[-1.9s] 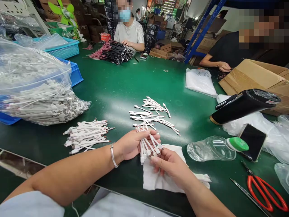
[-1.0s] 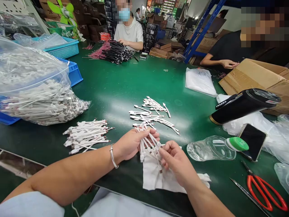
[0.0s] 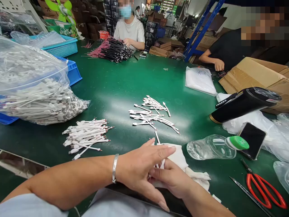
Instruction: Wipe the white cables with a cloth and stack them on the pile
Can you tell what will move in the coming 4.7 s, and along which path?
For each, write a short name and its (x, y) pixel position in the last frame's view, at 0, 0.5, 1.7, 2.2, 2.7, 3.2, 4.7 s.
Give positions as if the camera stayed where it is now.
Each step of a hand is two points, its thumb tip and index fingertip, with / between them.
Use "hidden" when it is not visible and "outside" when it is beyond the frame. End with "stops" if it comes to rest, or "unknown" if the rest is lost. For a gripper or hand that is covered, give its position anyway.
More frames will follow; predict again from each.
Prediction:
bunch of white cables: (159, 164) (160, 153) (155, 152) (159, 149) (160, 145) (161, 144) (155, 150)
left hand: (162, 205)/(179, 149) (159, 134)/(156, 127) (163, 161)/(164, 158) (157, 132)/(158, 140) (154, 129)/(152, 132) (155, 130)/(152, 133) (156, 135)/(156, 131)
right hand: (150, 171)/(143, 168) (152, 161)/(144, 159) (147, 167)/(142, 171) (152, 155)/(146, 159) (155, 150)/(150, 154) (157, 148)/(154, 161) (151, 157)/(144, 159)

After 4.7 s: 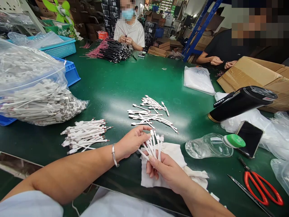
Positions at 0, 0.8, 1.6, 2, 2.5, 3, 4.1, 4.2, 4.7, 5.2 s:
bunch of white cables: (153, 149) (152, 152) (152, 156) stops
left hand: (154, 135)/(154, 131) (155, 134)/(155, 135) (157, 141)/(161, 145) (157, 142)/(160, 148) (157, 138)/(159, 149) (158, 138)/(159, 149) (158, 141)/(159, 150) stops
right hand: (149, 156)/(143, 158) (148, 159)/(147, 174) (146, 162)/(147, 180) (146, 163)/(147, 180) (147, 164)/(147, 181) (147, 163)/(147, 180) (146, 164)/(146, 181) stops

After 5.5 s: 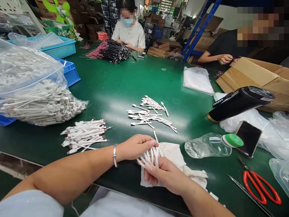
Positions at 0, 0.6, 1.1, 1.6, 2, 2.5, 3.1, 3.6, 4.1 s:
bunch of white cables: (150, 157) (150, 157) (152, 152) (152, 152) (152, 151) (154, 150) (153, 160) (153, 152) (155, 159)
left hand: (157, 143)/(159, 149) (158, 143)/(159, 149) (153, 129)/(155, 141) (151, 126)/(154, 138) (146, 120)/(153, 137) (148, 133)/(154, 121) (153, 152)/(161, 145) (166, 164)/(162, 174) (153, 145)/(157, 146)
right hand: (146, 165)/(146, 181) (145, 165)/(146, 180) (149, 158)/(148, 174) (149, 159)/(149, 174) (150, 157)/(149, 173) (151, 156)/(149, 165) (147, 172)/(141, 171) (167, 148)/(159, 149) (189, 135)/(167, 139)

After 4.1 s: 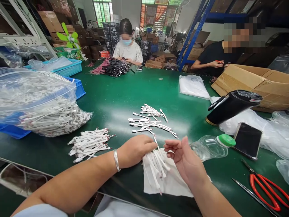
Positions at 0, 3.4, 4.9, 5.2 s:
crumpled white wiping rag: (209, 179) (256, 211) hidden (242, 155)
left hand: (153, 150)/(157, 150) (140, 185)/(145, 183) (140, 192)/(140, 190) (146, 189)/(151, 183)
right hand: (184, 138)/(165, 143) (280, 187)/(258, 179) unknown

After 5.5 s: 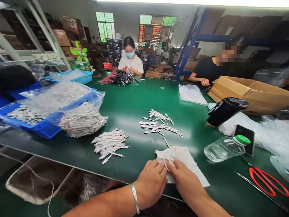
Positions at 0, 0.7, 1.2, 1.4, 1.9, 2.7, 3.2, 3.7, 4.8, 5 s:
bunch of white cables: (167, 158) (167, 158) (168, 158) (167, 159) (169, 160) (178, 159) stops
crumpled white wiping rag: (174, 165) (172, 154) (169, 165) (172, 156) (176, 155) (191, 147) (193, 192) (206, 164) (183, 170) (179, 174)
left hand: (166, 179)/(168, 172) (167, 185)/(164, 178) (167, 183)/(165, 177) (167, 182)/(166, 177) (166, 181)/(167, 177) (168, 180)/(169, 176) (185, 179)/(186, 174) (170, 174)/(171, 174) (171, 176)/(172, 180) (171, 176)/(172, 181)
right hand: (176, 171)/(164, 162) (179, 161)/(168, 155) (179, 166)/(166, 158) (179, 163)/(169, 154) (182, 160)/(173, 152) (185, 144)/(183, 140) (187, 173)/(180, 164) (209, 171)/(200, 157) (193, 180)/(179, 169) (190, 181)/(176, 170)

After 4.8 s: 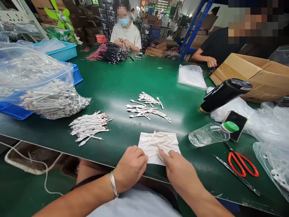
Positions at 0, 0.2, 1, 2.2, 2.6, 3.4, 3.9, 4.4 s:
crumpled white wiping rag: (162, 153) (156, 157) (151, 159) (181, 155) (150, 155) (171, 153) (172, 154) (152, 153)
left hand: (145, 159)/(146, 163) (146, 159)/(146, 163) (146, 160)/(148, 162) (143, 150)/(143, 153) (146, 158)/(148, 161) (145, 149)/(144, 153) (144, 146)/(146, 147) (145, 157)/(148, 155)
right hand: (169, 162)/(157, 152) (166, 163)/(154, 153) (162, 164)/(151, 154) (184, 163)/(177, 151) (160, 160)/(149, 150) (176, 158)/(167, 148) (176, 160)/(168, 149) (160, 159)/(150, 149)

